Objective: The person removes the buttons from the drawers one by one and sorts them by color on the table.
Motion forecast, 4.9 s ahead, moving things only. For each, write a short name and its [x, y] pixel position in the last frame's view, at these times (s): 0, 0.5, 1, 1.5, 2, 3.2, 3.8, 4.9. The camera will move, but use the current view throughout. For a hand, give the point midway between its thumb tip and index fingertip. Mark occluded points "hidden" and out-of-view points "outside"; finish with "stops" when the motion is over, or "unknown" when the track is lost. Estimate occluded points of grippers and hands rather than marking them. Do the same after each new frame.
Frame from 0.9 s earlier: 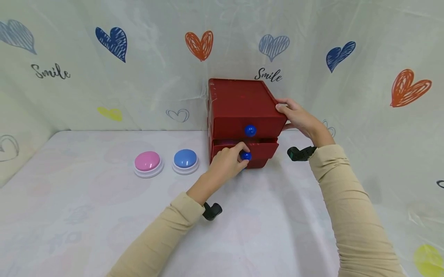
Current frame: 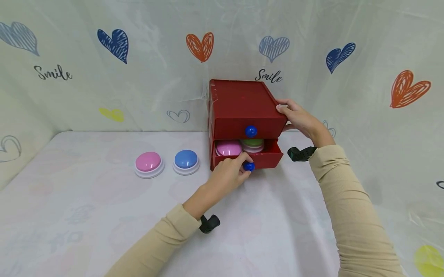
red drawer with blue knob: [248, 155] [249, 159] [250, 162] [250, 166] [252, 169] [253, 178] stops
left hand: [250, 169] [251, 176] [252, 180] [255, 190] [255, 194] [257, 206] [257, 183] [259, 167]

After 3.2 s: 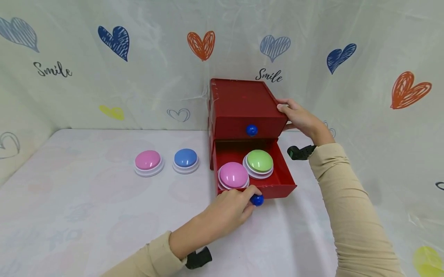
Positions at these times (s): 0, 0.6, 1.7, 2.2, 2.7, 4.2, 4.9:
green button with white base: [259, 162] [259, 162] [259, 162] [260, 164] [260, 164] [265, 159] [254, 151]
left hand: [257, 206] [257, 183] [259, 166] [260, 168] [261, 169] [265, 164] [254, 157]

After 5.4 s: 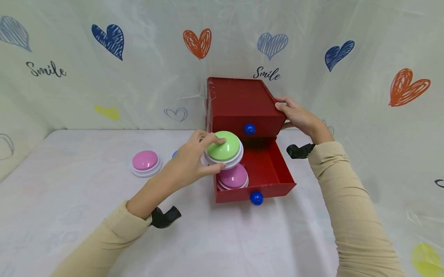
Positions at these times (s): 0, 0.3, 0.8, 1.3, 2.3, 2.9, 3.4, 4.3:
green button with white base: [223, 149] [204, 150] [159, 149] [121, 150] [104, 163] stops
left hand: [222, 155] [201, 156] [154, 156] [114, 156] [99, 164] stops

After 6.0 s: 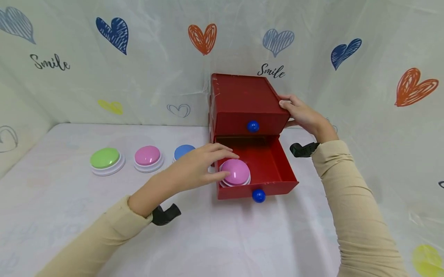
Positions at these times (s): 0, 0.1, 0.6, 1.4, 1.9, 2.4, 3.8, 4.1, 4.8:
pink button with white base: [235, 173] [235, 173] [236, 174] [237, 175] [237, 174] [241, 163] [143, 173] [133, 181] [139, 190]
left hand: [230, 169] [234, 171] [238, 178] [238, 179] [241, 176] [246, 165] [145, 173] [136, 181] [141, 190]

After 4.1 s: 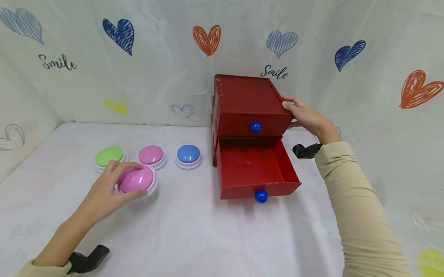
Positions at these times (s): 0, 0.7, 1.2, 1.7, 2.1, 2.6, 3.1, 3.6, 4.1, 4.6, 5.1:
pink button with white base: [137, 180] [142, 189] stops
left hand: [140, 180] [144, 188] [144, 189] [144, 190] [145, 191] [152, 183] [213, 198] [253, 210] [261, 204] [261, 201] [260, 194]

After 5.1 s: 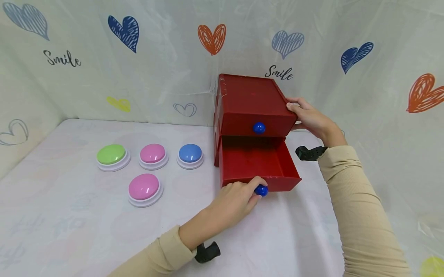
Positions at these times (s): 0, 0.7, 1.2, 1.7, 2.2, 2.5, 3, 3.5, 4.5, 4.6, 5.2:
red drawer with blue knob: [258, 166] [257, 161] [256, 159] [254, 156] [253, 153] [252, 151] [251, 147] stops
left hand: [263, 195] [262, 182] [261, 180] [256, 172] [255, 165] [254, 159] [252, 152] [252, 149] [248, 162] stops

